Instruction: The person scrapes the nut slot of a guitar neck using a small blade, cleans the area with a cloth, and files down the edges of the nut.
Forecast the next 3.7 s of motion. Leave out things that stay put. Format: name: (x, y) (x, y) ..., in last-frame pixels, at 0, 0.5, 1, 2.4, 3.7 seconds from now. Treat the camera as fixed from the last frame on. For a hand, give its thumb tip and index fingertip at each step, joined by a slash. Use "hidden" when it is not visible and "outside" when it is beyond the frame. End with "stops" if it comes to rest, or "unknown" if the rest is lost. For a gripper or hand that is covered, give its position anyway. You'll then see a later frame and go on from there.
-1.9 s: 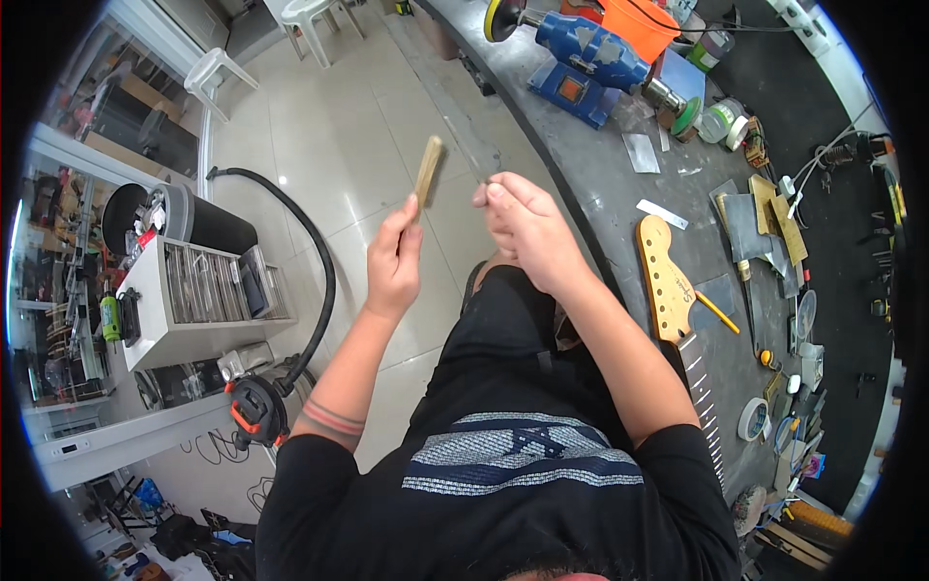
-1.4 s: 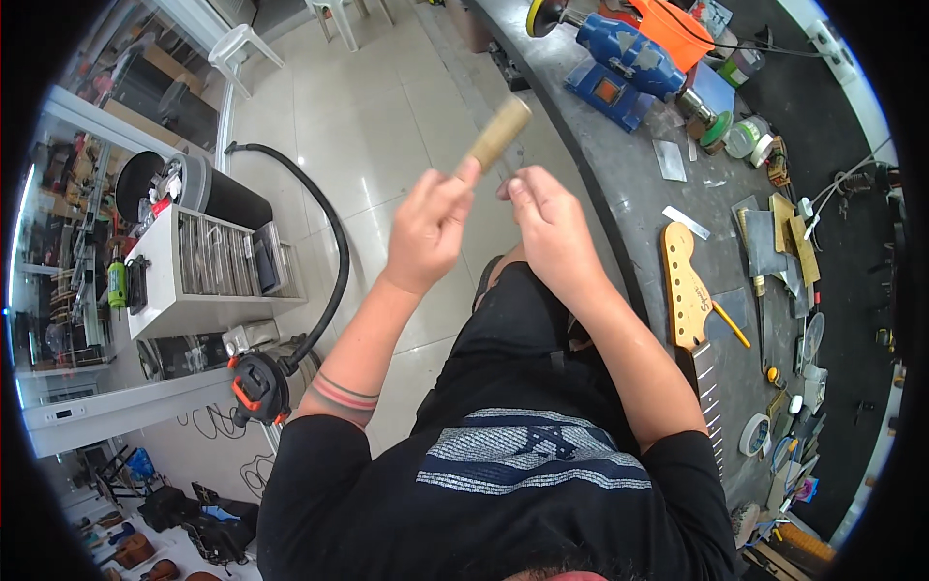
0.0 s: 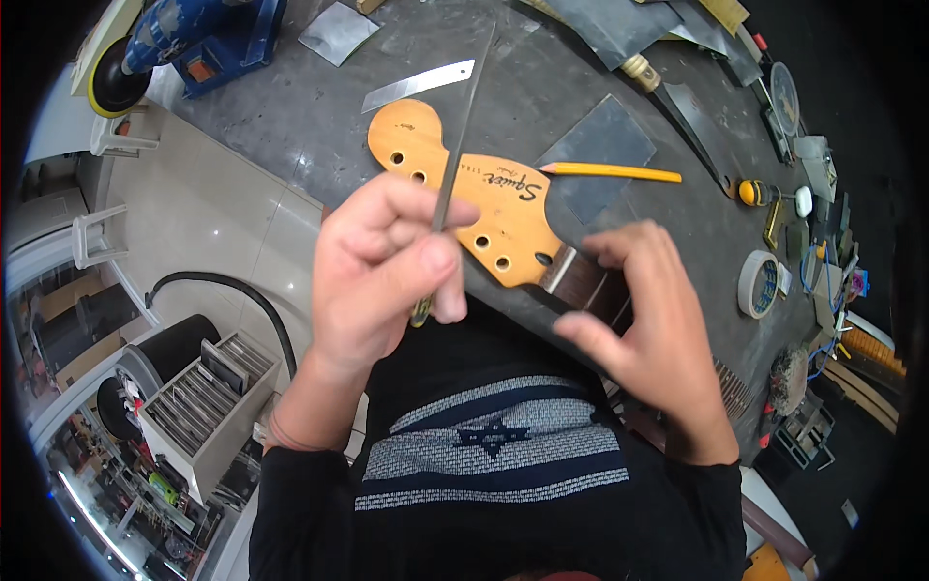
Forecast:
Squier guitar neck: (566, 273) (562, 284) (572, 283) (547, 309) (562, 272)
thin metal file: (457, 153) (478, 173) (483, 177) (461, 226) (542, 281)
left hand: (441, 236)/(461, 192) (466, 280)/(451, 182) (460, 272)/(447, 192) (450, 311)/(428, 235) (493, 342)/(524, 296)
right hand: (563, 325)/(595, 251) (558, 313)/(567, 257) (564, 320)/(579, 253) (553, 332)/(587, 306) (556, 303)/(585, 255)

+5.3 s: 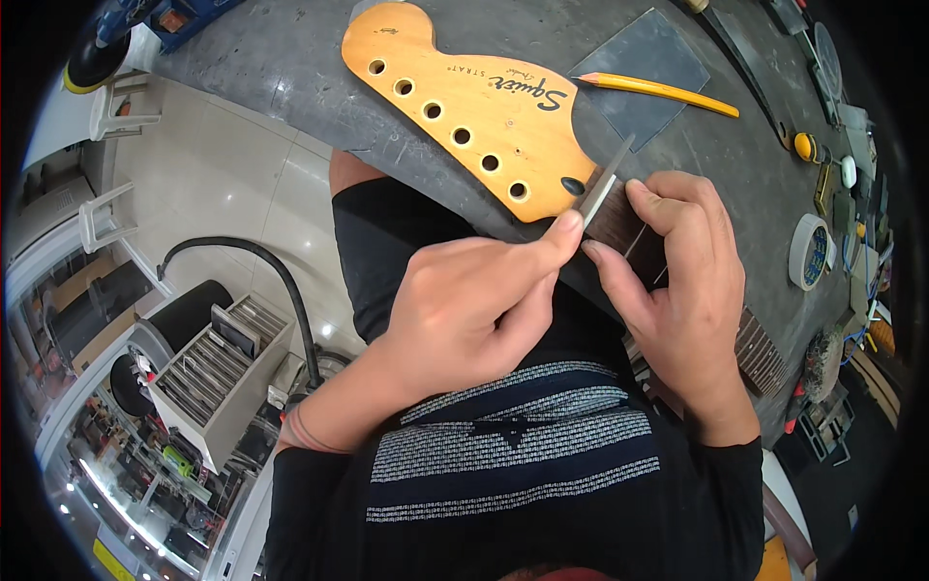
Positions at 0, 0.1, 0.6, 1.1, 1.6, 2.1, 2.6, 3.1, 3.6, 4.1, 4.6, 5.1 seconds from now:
thin metal file: (591, 200) (563, 241) (528, 274) (572, 230) (547, 266) (587, 207) (562, 248) (577, 216) (582, 217) (562, 246) (458, 272) (713, 66)
left hand: (529, 278)/(570, 228) (512, 301)/(552, 254) (484, 328)/(511, 292) (517, 290)/(556, 245) (497, 325)/(533, 284) (530, 289)/(572, 234) (511, 316)/(549, 265) (524, 294)/(562, 239) (529, 291)/(572, 236) (510, 314)/(547, 264) (431, 342)/(437, 294) (643, 92)/(701, 62)
right hand: (598, 248)/(634, 191) (599, 250)/(636, 194) (596, 249)/(635, 193) (600, 249)/(635, 192) (594, 254)/(634, 194) (593, 258)/(629, 196) (594, 260)/(630, 199) (589, 261)/(625, 197) (594, 259)/(632, 197) (593, 259)/(630, 199) (599, 249)/(637, 190) (680, 514)/(673, 549)

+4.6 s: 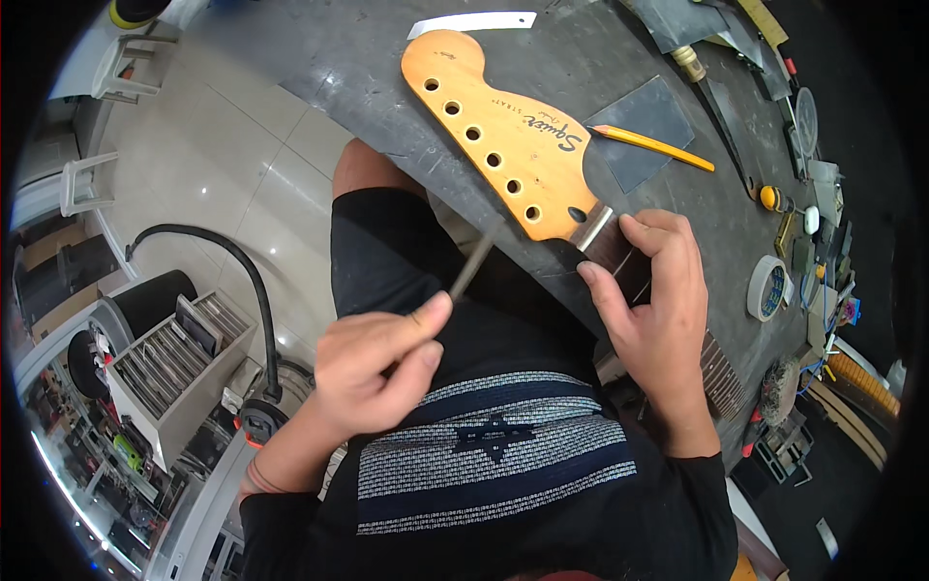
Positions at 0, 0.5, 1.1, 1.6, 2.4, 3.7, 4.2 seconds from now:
Squier guitar neck: (602, 234) (593, 231) (593, 231) (593, 231) (584, 225) (573, 233) (573, 233)
thin metal file: (464, 279) (701, 128) (781, 118) hidden hidden hidden hidden
small steel knife blade: (473, 22) (473, 22) hidden hidden (509, 17) (572, 212) (575, 219)
left hand: (429, 343)/(447, 295) (645, 143)/(693, 124) (733, 95)/(749, 104) (532, 7)/outside (462, 25)/(449, 12) (526, 248)/(543, 223) (537, 249)/(547, 229)
right hand: (586, 271)/(626, 222) (673, 485)/(677, 507) (820, 367)/(806, 389) (808, 284)/(811, 301) (612, 305)/(644, 250) (590, 201)/(589, 184) (595, 208)/(592, 191)

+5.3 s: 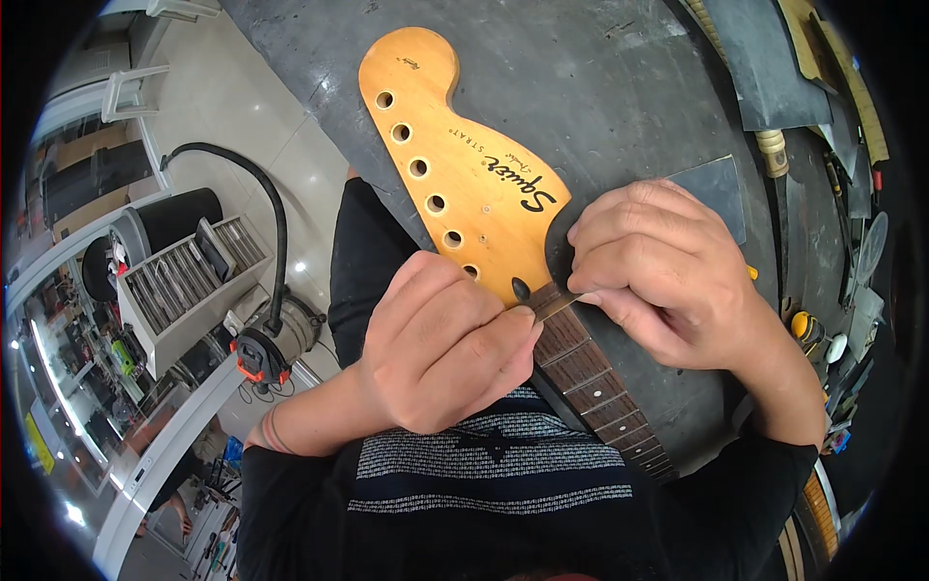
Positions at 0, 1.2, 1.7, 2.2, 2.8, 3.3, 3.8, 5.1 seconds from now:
small steel knife blade: (559, 306) (550, 292) (551, 292) (549, 310) (547, 313) (545, 306) (540, 309) (542, 287)
left hand: (521, 315)/(522, 315) (510, 310)/(515, 306) (509, 310)/(514, 306) (510, 319)/(515, 315) (509, 317)/(520, 315) (500, 315)/(504, 317) (508, 315)/(506, 314) (497, 298)/(496, 299)
right hand: (589, 290)/(592, 276) (587, 284)/(584, 270) (585, 282)/(583, 269) (578, 295)/(577, 283) (572, 294)/(574, 281) (574, 287)/(578, 277) (564, 295)/(569, 284) (586, 270)/(576, 255)

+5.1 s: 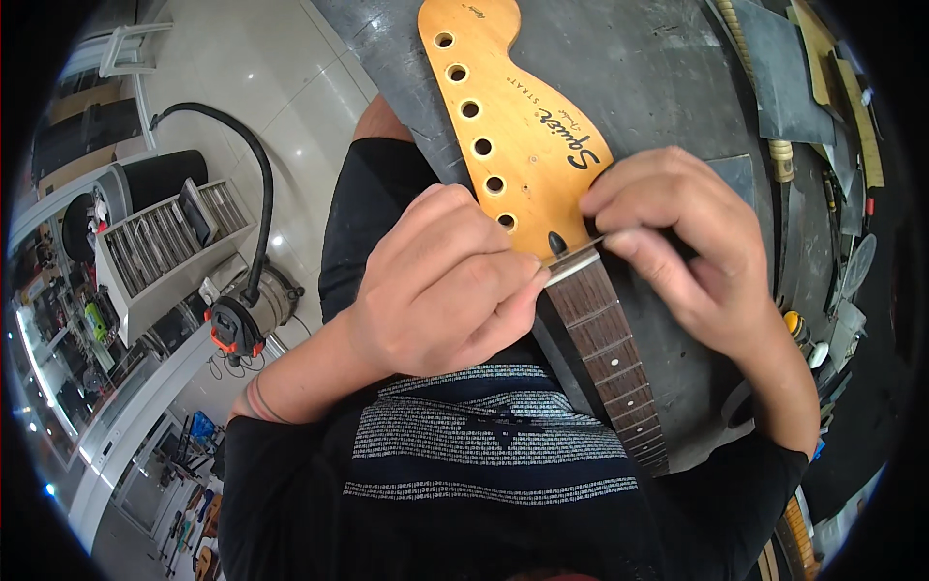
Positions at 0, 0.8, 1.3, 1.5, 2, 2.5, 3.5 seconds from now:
small steel knife blade: (573, 251) (587, 250) (571, 273) (569, 279) (569, 282) (565, 283) (560, 285)
left hand: (522, 261)/(529, 257) (530, 268)/(519, 271) (544, 283)/(525, 281) (545, 285)/(527, 286) (542, 286)/(531, 285) (536, 285)/(530, 285) (527, 289)/(519, 289)
right hand: (615, 239)/(610, 222) (734, 195)/(749, 159) (584, 270)/(586, 245) (590, 268)/(598, 259) (592, 266)/(600, 256) (590, 269)/(597, 258) (586, 266)/(593, 260)

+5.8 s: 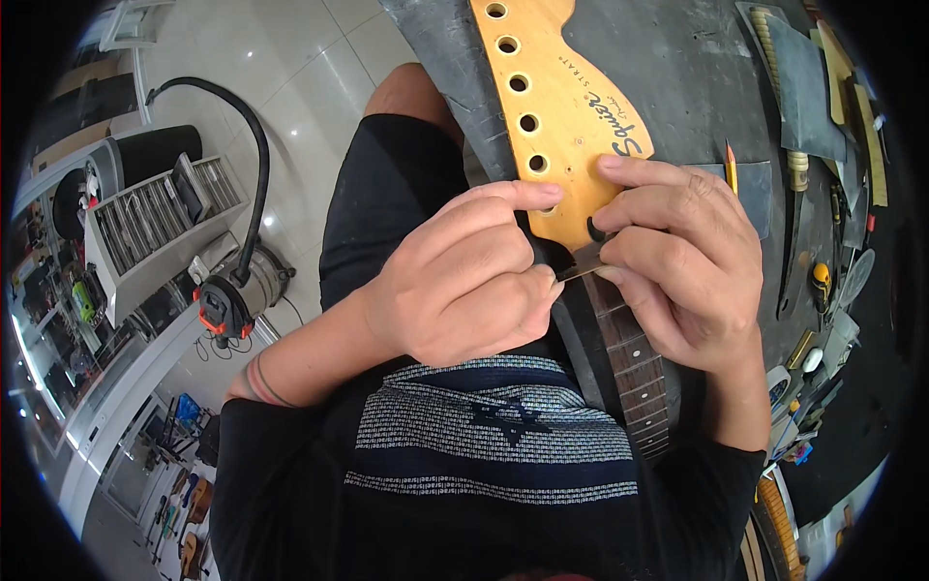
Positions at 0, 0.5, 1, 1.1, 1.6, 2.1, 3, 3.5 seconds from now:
small steel knife blade: (581, 272) (580, 271) (588, 268) (579, 262) (589, 237) (591, 235) (591, 259) (592, 259)
left hand: (548, 273)/(539, 271) (550, 273)/(537, 273) (555, 273)/(546, 274) (543, 260)/(528, 276) (557, 242)/(544, 246) (551, 239)/(539, 241) (552, 261)/(549, 272) (558, 259)/(549, 272)
right hand: (610, 265)/(620, 249) (610, 264)/(619, 248) (621, 254)/(628, 246) (609, 251)/(612, 234) (614, 223)/(617, 213) (617, 224)/(620, 206) (614, 245)/(626, 234) (618, 245)/(624, 232)

